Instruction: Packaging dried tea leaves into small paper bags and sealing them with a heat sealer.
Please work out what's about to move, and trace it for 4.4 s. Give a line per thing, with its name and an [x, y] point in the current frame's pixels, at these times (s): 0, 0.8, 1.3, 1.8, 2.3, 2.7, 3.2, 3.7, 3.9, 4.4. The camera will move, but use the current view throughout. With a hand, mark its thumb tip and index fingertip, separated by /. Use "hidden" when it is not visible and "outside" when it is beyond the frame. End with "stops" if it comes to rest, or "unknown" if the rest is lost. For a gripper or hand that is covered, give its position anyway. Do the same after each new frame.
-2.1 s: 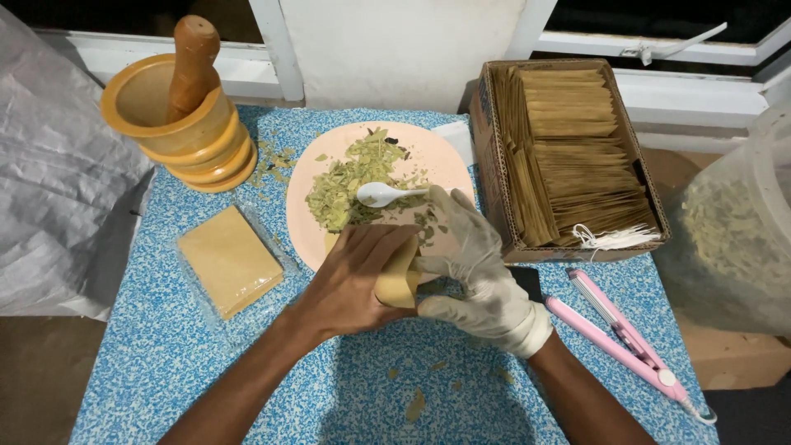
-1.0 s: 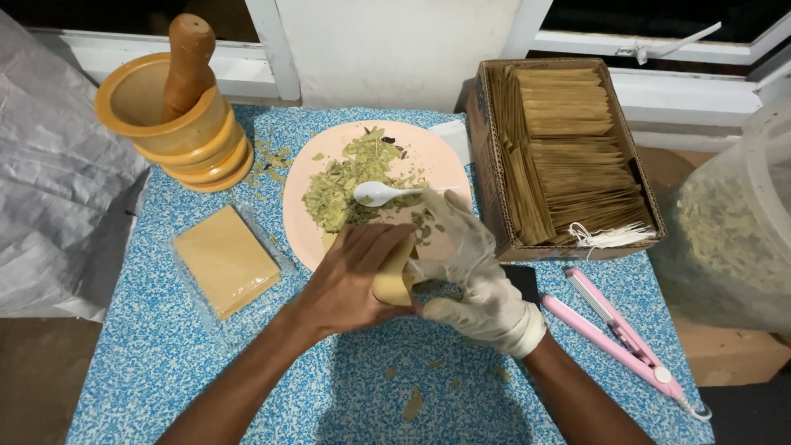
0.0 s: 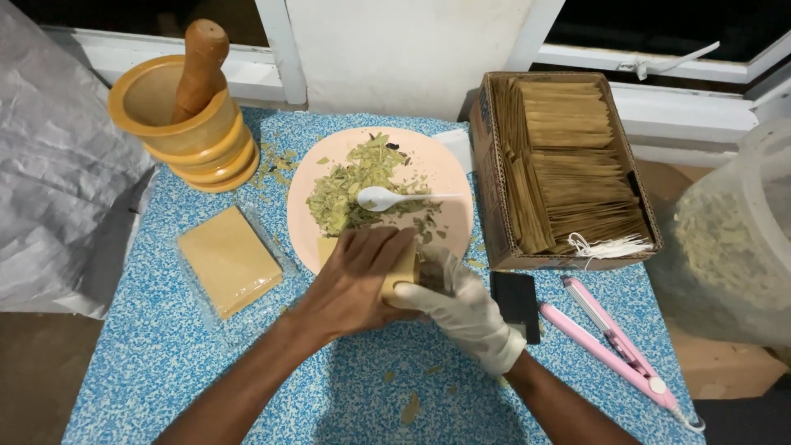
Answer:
small brown paper bag: [399, 272] [413, 278] [412, 292] [419, 288] [415, 253] [416, 257] [414, 267] [406, 267] [409, 274] [419, 292]
left hand: [426, 313]/[413, 236] [411, 261]/[405, 246] [403, 253]/[403, 239] [409, 262]/[404, 229] [433, 299]/[398, 215] [429, 303]/[408, 220] [426, 312]/[417, 228] [416, 319]/[409, 231] [409, 318]/[415, 239] [416, 331]/[430, 267]
right hand: [389, 290]/[393, 253] [429, 262]/[427, 237] [422, 263]/[412, 254] [418, 269]/[421, 255] [418, 263]/[417, 238] [458, 249]/[457, 230] [443, 255]/[454, 244] [452, 318]/[441, 261] [446, 338]/[432, 273] [427, 351]/[469, 326]

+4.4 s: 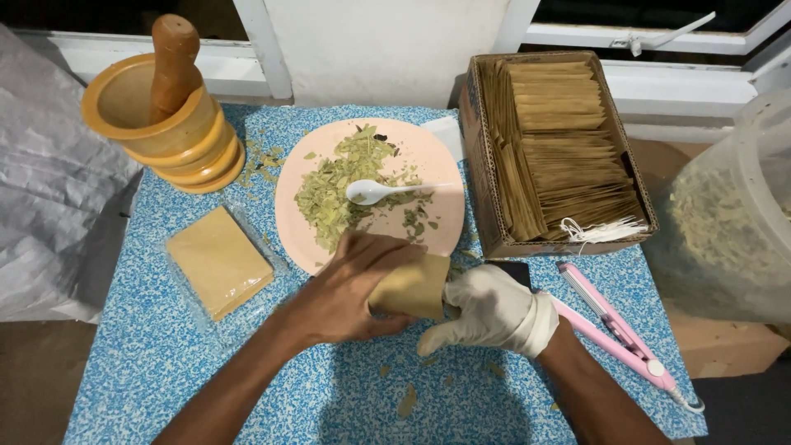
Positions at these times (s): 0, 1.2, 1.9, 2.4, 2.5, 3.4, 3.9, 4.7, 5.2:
small brown paper bag: [410, 286] [396, 251] [415, 283] [416, 292] [410, 287] [414, 274] stops
pink heat sealer: [606, 328] [606, 328] [606, 328] [606, 328] [606, 328] [606, 328] [606, 328] [599, 322] [590, 303]
left hand: [409, 325]/[420, 259] [415, 299]/[393, 213] [410, 262]/[402, 260] [398, 255]/[384, 280] [398, 250]/[383, 278] [395, 255]/[399, 254] [395, 254]/[399, 250] [389, 248]/[398, 233] [392, 252]/[398, 242]
right hand: [421, 344]/[463, 317] [420, 276]/[406, 248] [427, 266]/[426, 251] [433, 257]/[425, 256] [424, 267]/[430, 270] [429, 257]/[419, 247] [431, 272]/[422, 251] [565, 325]/[591, 278] [566, 315]/[578, 265]

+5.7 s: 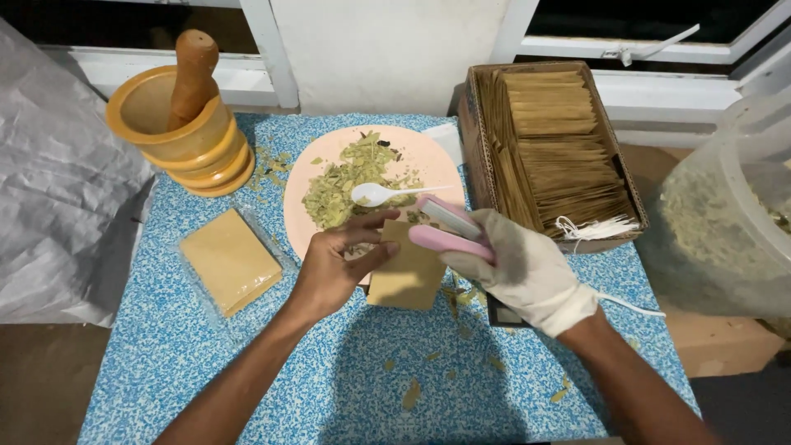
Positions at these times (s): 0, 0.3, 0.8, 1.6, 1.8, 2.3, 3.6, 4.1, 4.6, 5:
small brown paper bag: [407, 267] [411, 280] [415, 286] [420, 284] [420, 282] [418, 283] [420, 278] [422, 276] stops
pink heat sealer: [476, 245] [453, 251] [459, 262] [463, 258] [464, 258] [465, 259] [467, 256] [473, 253] stops
left hand: [394, 247]/[400, 238] [401, 261]/[407, 245] [404, 270]/[415, 256] [412, 264]/[419, 256] [412, 264]/[418, 256] [413, 266]/[414, 258] [419, 268]/[417, 264] [413, 264]/[413, 261] stops
right hand: [445, 255]/[454, 227] [435, 267]/[414, 220] [473, 234]/[420, 231] [468, 241]/[458, 237] [461, 242]/[467, 239] [439, 255]/[474, 262] [438, 271]/[458, 271] [440, 264]/[464, 268] [446, 258]/[467, 260] [446, 258]/[469, 260]

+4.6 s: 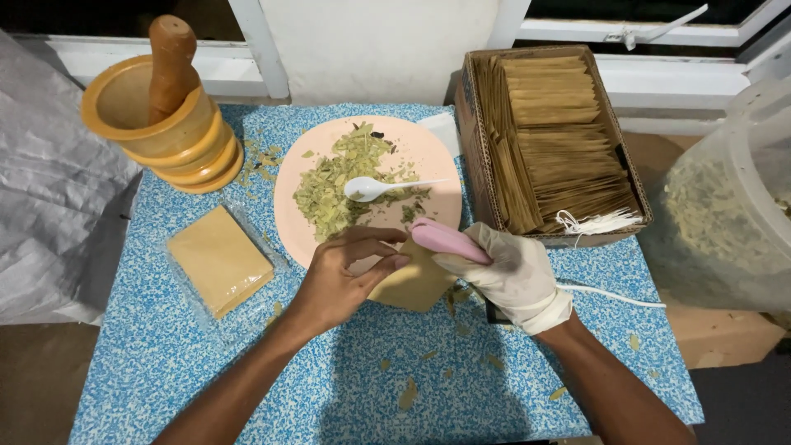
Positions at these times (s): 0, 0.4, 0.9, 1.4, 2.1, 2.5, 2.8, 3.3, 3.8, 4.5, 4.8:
right hand: [440, 253]/[462, 255] [441, 253]/[464, 255] [440, 254]/[461, 256] [444, 251]/[467, 252] [436, 252]/[458, 251] [432, 252]/[454, 251] [440, 253]/[462, 255] [440, 253]/[460, 251] [426, 255]/[448, 247] [430, 266]/[455, 259] [443, 274]/[468, 259]

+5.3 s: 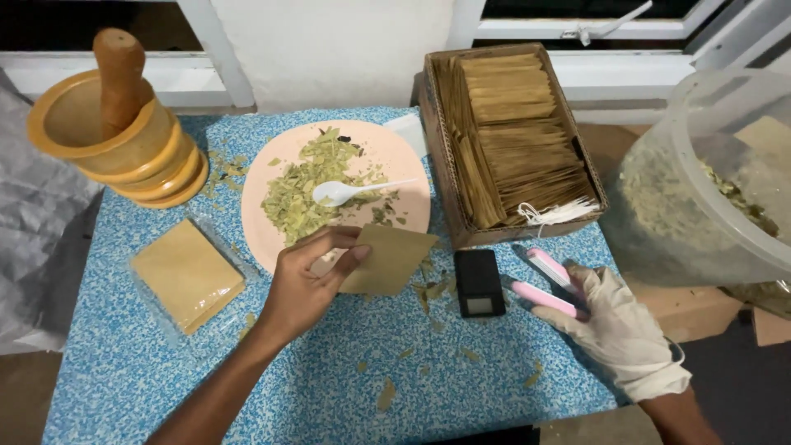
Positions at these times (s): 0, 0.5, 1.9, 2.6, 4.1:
small brown paper bag: [388, 260] [418, 254] [519, 96] [518, 90] hidden
pink heat sealer: [571, 298] [581, 311] [581, 303] stops
left hand: [363, 255]/[368, 244] [391, 247]/[396, 237] [506, 146]/[496, 141] [496, 98]/[501, 74] [506, 128]/[513, 90]
right hand: [541, 313]/[555, 268] [514, 292]/[511, 279] [546, 90]/[543, 86] [539, 86]/[549, 74] [510, 111]/[511, 73]

